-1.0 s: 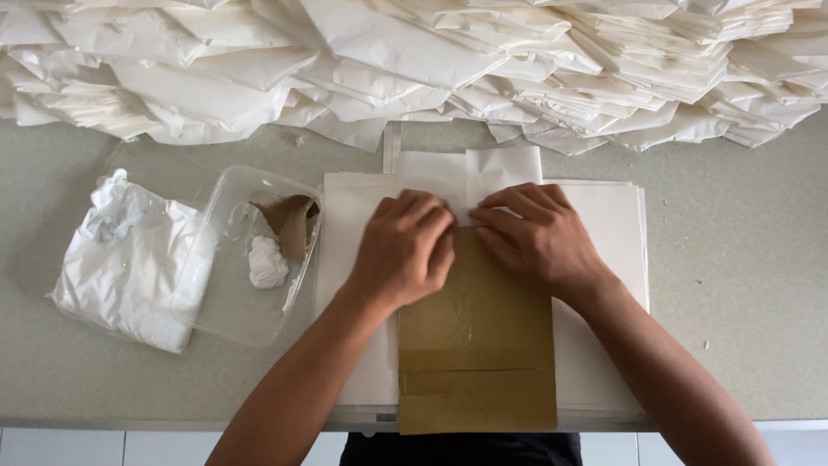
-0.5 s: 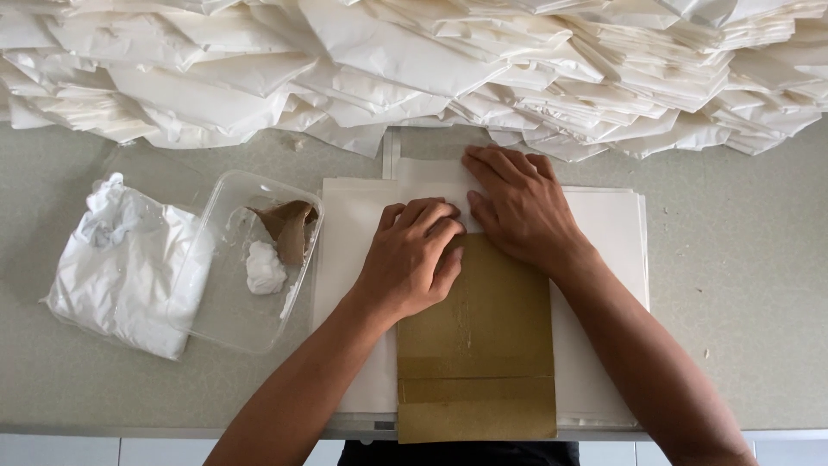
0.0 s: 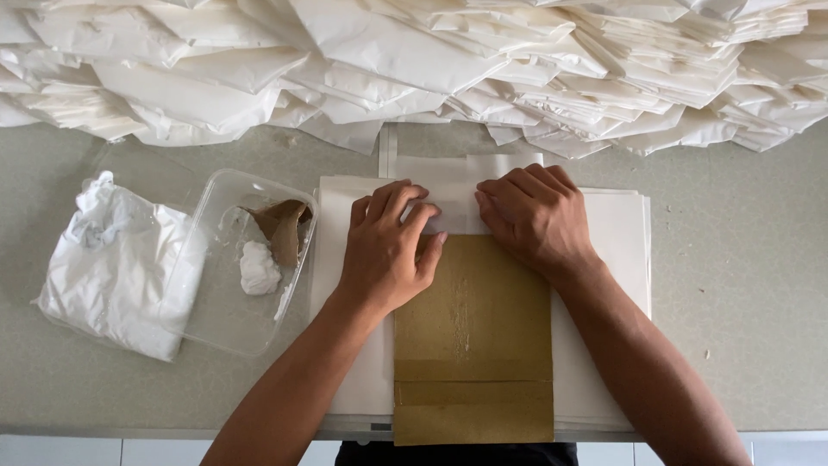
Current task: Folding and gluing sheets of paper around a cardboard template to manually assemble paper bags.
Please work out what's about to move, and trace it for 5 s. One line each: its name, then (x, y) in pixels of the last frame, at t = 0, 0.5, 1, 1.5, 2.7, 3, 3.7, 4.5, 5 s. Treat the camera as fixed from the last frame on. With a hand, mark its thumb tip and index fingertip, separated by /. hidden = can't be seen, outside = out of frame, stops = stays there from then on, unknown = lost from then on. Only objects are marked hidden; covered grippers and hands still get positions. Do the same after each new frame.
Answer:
left hand: (442, 235)/(437, 215) (467, 258)/(459, 236) (469, 243)/(466, 233) (450, 225)/(425, 172) (447, 222)/(443, 199) (448, 223)/(446, 201) (438, 221)/(437, 214) (440, 223)/(433, 205) (437, 220)/(431, 199)
right hand: (485, 188)/(489, 194) (476, 180)/(489, 189) (480, 176)/(496, 174) (499, 180)/(504, 188) (484, 181)/(496, 188) (481, 196)/(514, 212) (457, 236)/(495, 224) (459, 236)/(488, 217) (468, 220)/(507, 215)

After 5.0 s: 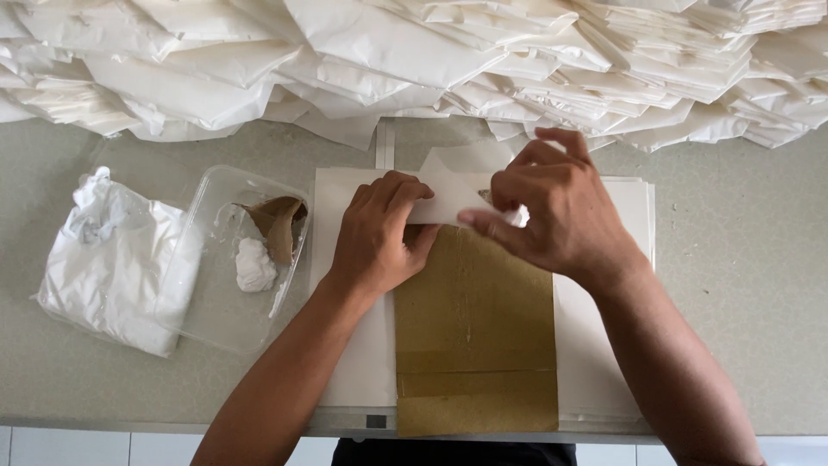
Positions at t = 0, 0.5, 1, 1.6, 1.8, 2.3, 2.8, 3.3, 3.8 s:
white paper sheet (partly folded bag): (461, 188) (460, 196) (467, 180) (474, 181) (474, 183) (494, 180) (517, 187) (507, 183) (490, 180)
brown cardboard template: (475, 329) (479, 336) (475, 321) (477, 316) (477, 319) (474, 319) (478, 315) stops
left hand: (432, 218)/(426, 197) (432, 226)/(424, 204) (426, 211)/(411, 198) (438, 209)/(428, 195) (443, 216)/(436, 201) (496, 219)/(490, 198) (516, 193)/(515, 200) (530, 228)/(538, 156) (548, 330)/(558, 248)
right hand: (461, 219)/(502, 215) (452, 252)/(483, 224) (484, 195)/(505, 130) (513, 214)/(529, 186) (513, 213)/(528, 180) (512, 212)/(534, 171) (515, 208)/(544, 178) (534, 207)/(542, 201) (528, 205)/(540, 196)

